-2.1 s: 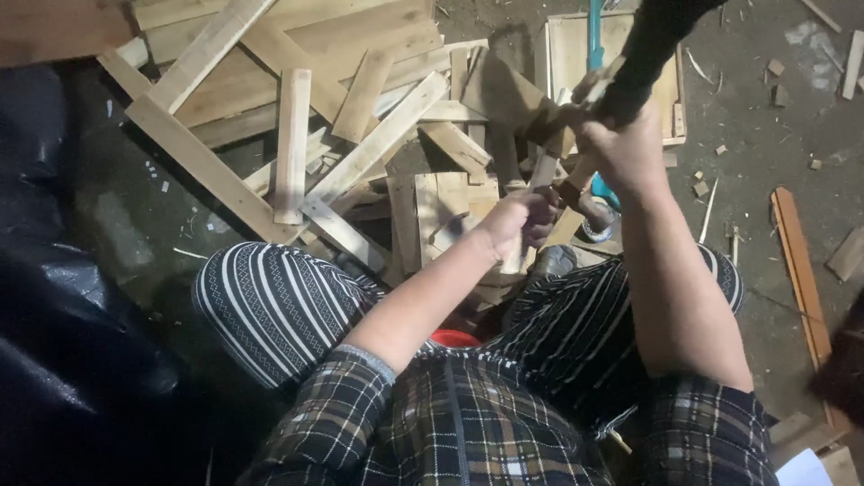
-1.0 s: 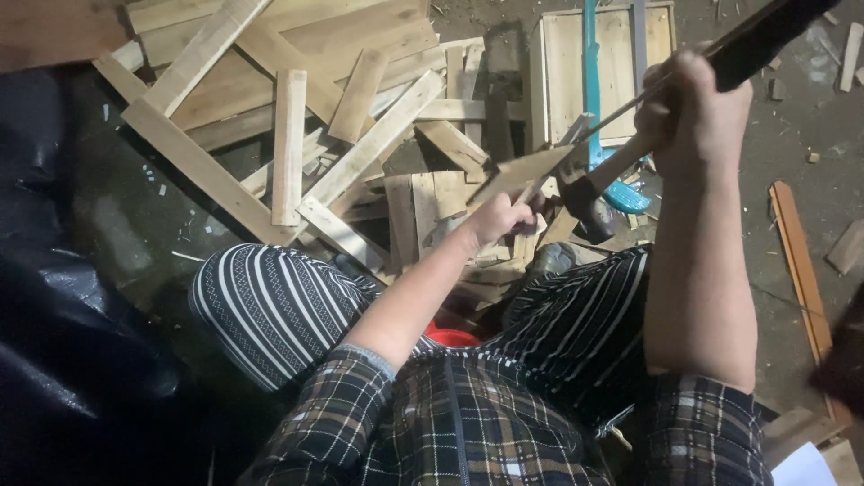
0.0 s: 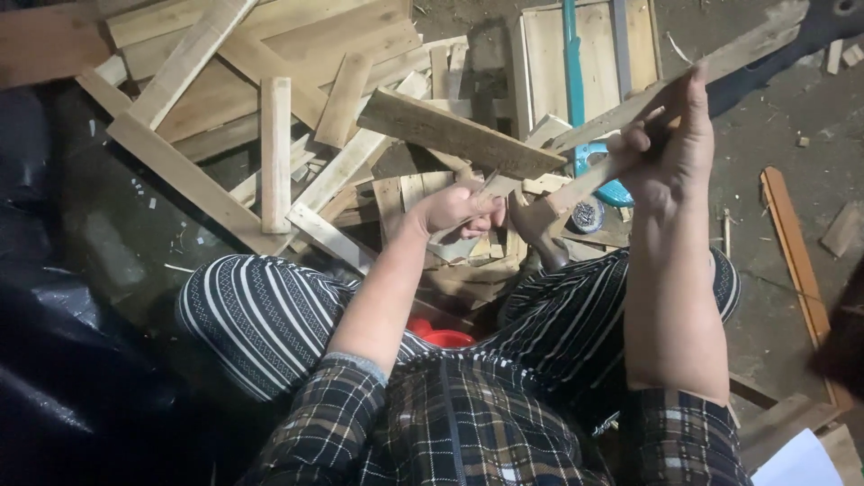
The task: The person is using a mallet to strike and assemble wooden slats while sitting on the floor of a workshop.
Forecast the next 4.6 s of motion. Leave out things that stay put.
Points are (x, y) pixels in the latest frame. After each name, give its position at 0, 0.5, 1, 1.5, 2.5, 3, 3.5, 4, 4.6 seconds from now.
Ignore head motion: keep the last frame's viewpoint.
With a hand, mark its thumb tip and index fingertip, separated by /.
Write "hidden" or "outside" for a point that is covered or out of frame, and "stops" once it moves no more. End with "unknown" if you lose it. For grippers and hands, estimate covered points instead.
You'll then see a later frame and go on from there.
claw hammer with black grip: (655, 135) (659, 131) (686, 136) (687, 152) (638, 140) (652, 136) (676, 123) (704, 135) (667, 134)
short pale wooden slat: (497, 188) (498, 193) (459, 155) (493, 178) (509, 207) (512, 194) (512, 201) (513, 197) (497, 177)
wide brown wooden slat: (459, 135) (469, 139) (408, 75) (469, 92) (496, 124) (495, 111) (477, 124) (479, 125) (462, 96)
long thin wooden slat: (675, 84) (667, 91) (533, 33) (641, 85) (631, 131) (631, 115) (623, 106) (611, 63) (579, 56)
left hand: (500, 204)/(494, 224) (499, 217)/(492, 235) (461, 141)/(485, 190) (499, 181)/(498, 218) (522, 210)/(517, 243) (525, 199)/(517, 226) (524, 203)/(514, 228) (512, 189)/(508, 230) (485, 157)/(506, 212)
right hand: (707, 74)/(650, 88) (688, 82)/(655, 100) (733, 86)/(693, 90) (656, 144)/(644, 136) (595, 168)/(612, 133) (618, 135)/(629, 135) (693, 75)/(681, 104) (803, 78)/(762, 105) (693, 106)/(664, 127)

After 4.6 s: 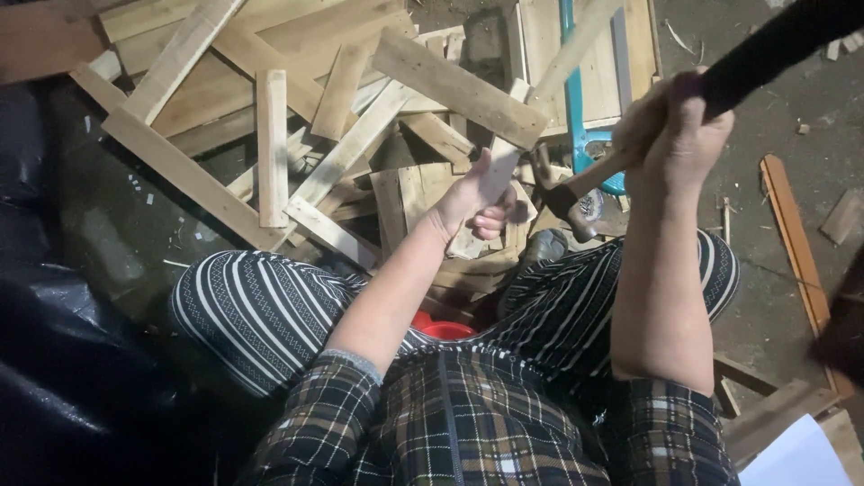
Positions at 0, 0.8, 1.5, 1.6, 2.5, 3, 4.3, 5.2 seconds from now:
claw hammer with black grip: (668, 121) (623, 119) (594, 148) (589, 145) (568, 153) (548, 164) (577, 42) (570, 121)
short pale wooden slat: (495, 170) (463, 139) (469, 138) (473, 139) (492, 207) (484, 219) (507, 210) (491, 192)
wide brown wooden slat: (459, 88) (537, 149) (524, 158) (529, 159) (492, 84) (503, 112) (515, 146) (485, 106)
long thin wooden slat: (578, 43) (511, 24) (531, 33) (537, 36) (642, 109) (645, 163) (649, 123) (641, 108)
left hand: (483, 150)/(505, 205) (471, 154)/(468, 158) (476, 165)/(469, 175) (478, 167)/(469, 178) (502, 192)/(501, 197) (487, 212)/(491, 216) (515, 228)/(509, 195) (493, 210)/(484, 186)
right hand: (695, 92)/(665, 115) (593, 144)/(582, 96) (541, 189)/(538, 183) (541, 184)/(540, 182) (531, 148)/(537, 138) (491, 204)/(508, 171) (539, 66)/(564, 0) (532, 106)/(530, 88)

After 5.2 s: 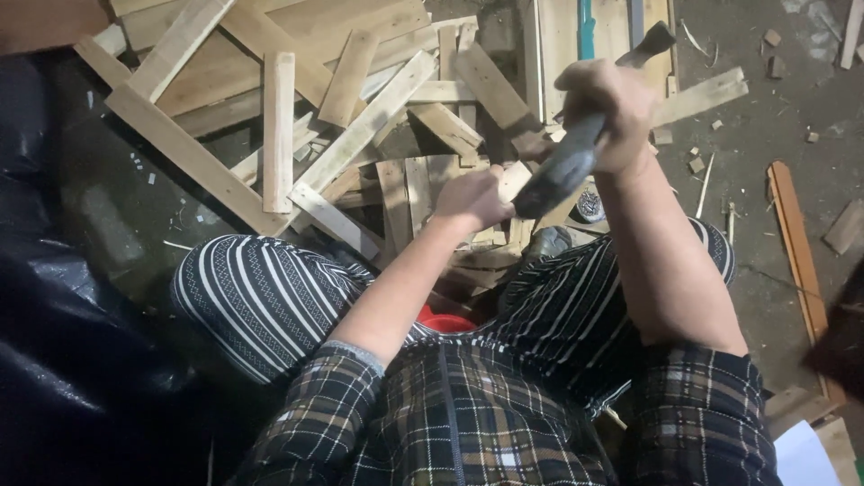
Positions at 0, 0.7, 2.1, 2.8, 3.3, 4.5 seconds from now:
claw hammer with black grip: (594, 119) (554, 132) (558, 141) (540, 133) (529, 134) (650, 116)
short pale wooden slat: (504, 189) (504, 192) (504, 194) (506, 198) (490, 203) (494, 155)
wide brown wooden slat: (502, 101) (497, 104) (490, 108) (495, 105) (493, 99) (450, 133)
long thin wooden slat: (661, 111) (631, 136) (638, 119) (649, 107) (651, 96) (604, 77)
left hand: (505, 207)/(496, 183) (505, 213)/(487, 200) (504, 212)/(492, 197) (514, 212)/(509, 195) (530, 207)/(522, 211) (501, 169)/(488, 159)
right hand: (556, 102)/(555, 83) (490, 143)/(515, 106) (492, 157)/(519, 117) (497, 138)/(511, 93) (478, 137)/(498, 90) (689, 72)/(694, 59)

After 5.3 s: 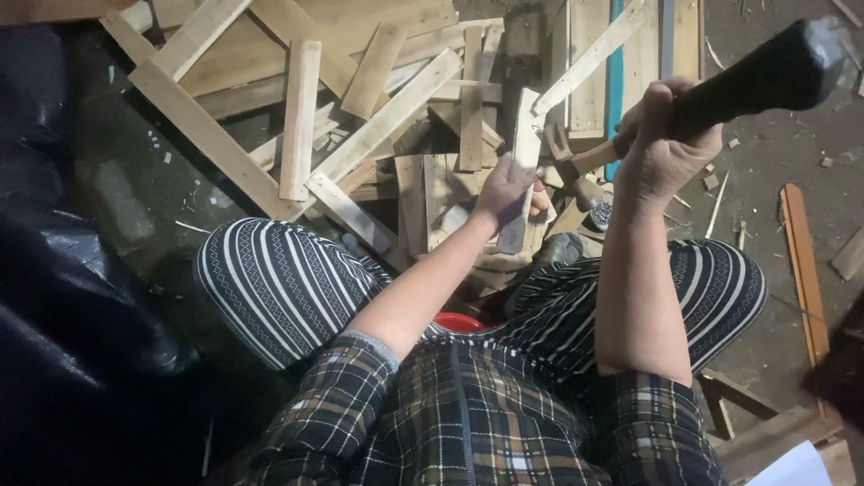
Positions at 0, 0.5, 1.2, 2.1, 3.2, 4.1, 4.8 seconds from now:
claw hammer with black grip: (648, 128) (645, 127) (652, 141) (655, 138) (660, 141) (678, 119) (706, 150)
short pale wooden slat: (520, 169) (523, 163) (521, 179) (516, 173) (517, 168) (534, 141) (540, 144)
long thin wooden slat: (591, 57) (611, 83) (622, 87) (599, 69) (645, 92) (627, 128) (621, 100)
left hand: (533, 171)/(524, 173) (531, 175)/(525, 173) (528, 192)/(531, 207) (520, 191)/(518, 204) (516, 180)/(514, 186) (503, 142)/(509, 115) (513, 167)/(516, 162)
right hand: (659, 95)/(658, 101) (640, 95)/(643, 106) (696, 107)/(678, 116) (697, 104)/(675, 113) (711, 106)/(673, 126) (737, 65)/(694, 98) (759, 138)/(714, 150)

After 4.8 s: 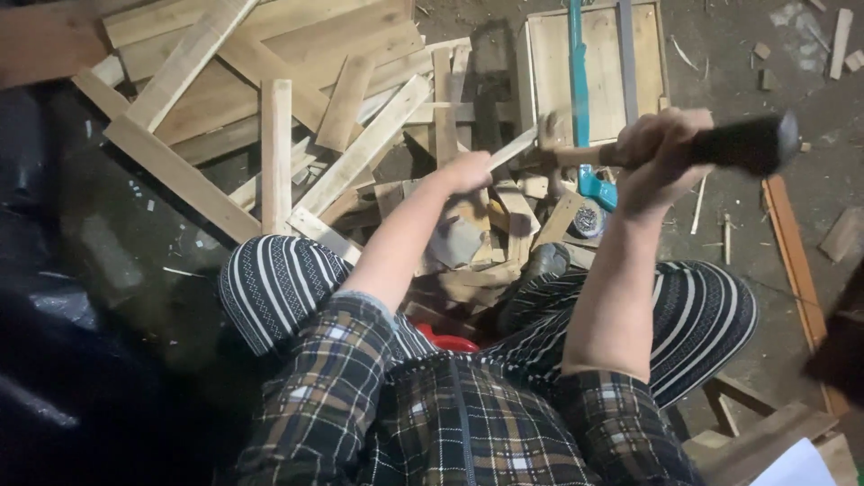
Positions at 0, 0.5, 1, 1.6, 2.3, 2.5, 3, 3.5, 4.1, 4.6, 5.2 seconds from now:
claw hammer with black grip: (641, 153) (650, 163) (646, 188) (587, 194) (514, 199) (433, 252) (447, 264) (462, 276) (428, 299) (422, 292) (422, 292)
short pale wooden slat: (497, 159) (498, 158) (432, 188) (406, 208) (406, 208) (406, 208) (406, 208) (406, 208) (406, 208) (406, 208) (419, 193)
long thin wooden slat: (574, 108) (597, 90) (497, 130) stops
left hand: (481, 181)/(484, 177) (495, 184)/(472, 167) (427, 203)/(419, 180) (513, 188)/(497, 184) (491, 159)/(486, 162) (464, 157)/(490, 170) (477, 138)/(499, 146) (458, 142)/(480, 146) (445, 126)/(489, 140) (469, 138)/(506, 158) (440, 184)/(421, 168)
right hand: (683, 138)/(650, 152) (707, 125)/(660, 153) (738, 174)/(700, 171) (627, 176)/(612, 180) (497, 185)/(505, 201) (403, 275)/(379, 261) (410, 315)/(420, 321) (415, 319)/(425, 312) (441, 338)/(412, 336) (490, 185)/(488, 183) (563, 210)/(566, 211)

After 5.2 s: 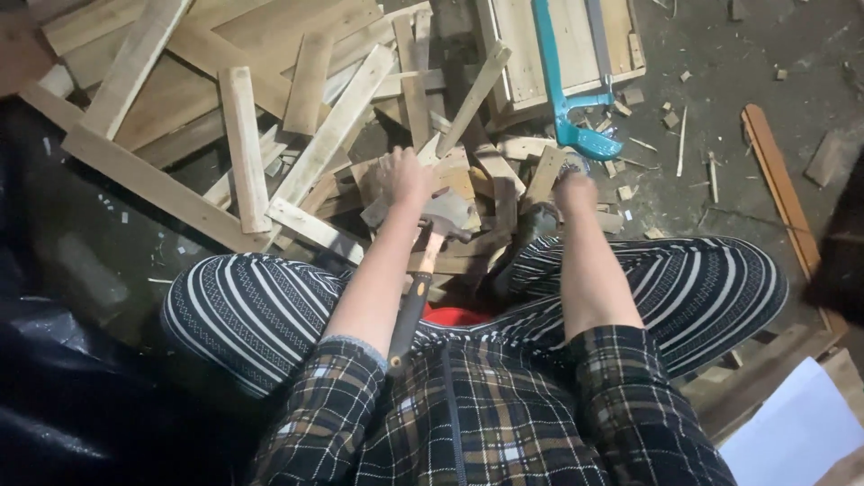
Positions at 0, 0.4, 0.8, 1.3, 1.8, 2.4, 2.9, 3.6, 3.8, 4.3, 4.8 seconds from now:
short pale wooden slat: (408, 180) (412, 176) (425, 159) (437, 153) (435, 159) (426, 147) (416, 161) (376, 132) (382, 133) (382, 136) (377, 141)
long thin wooden slat: (473, 99) (478, 101) (523, 69) (564, 85) (554, 86) (557, 89) (534, 97) (388, 69) (391, 68) (380, 64) (373, 62)
left hand: (432, 166)/(411, 150) (418, 182)/(412, 173) (440, 176)/(434, 158) (467, 148)/(455, 145) (465, 158)/(454, 165) (461, 146)/(457, 147) (475, 144)/(478, 143) (447, 103)/(435, 112) (445, 109)/(435, 117) (443, 109)/(431, 123) (441, 101)/(431, 103)
right hand: (561, 184)/(564, 185) (540, 172)/(548, 168) (513, 95)/(521, 89) (602, 57)/(574, 69) (593, 48)/(565, 61) (594, 55)/(560, 68) (550, 68)/(527, 71) (448, 118)/(451, 104) (452, 119)/(455, 115) (452, 118)/(452, 128) (478, 115)/(477, 114)

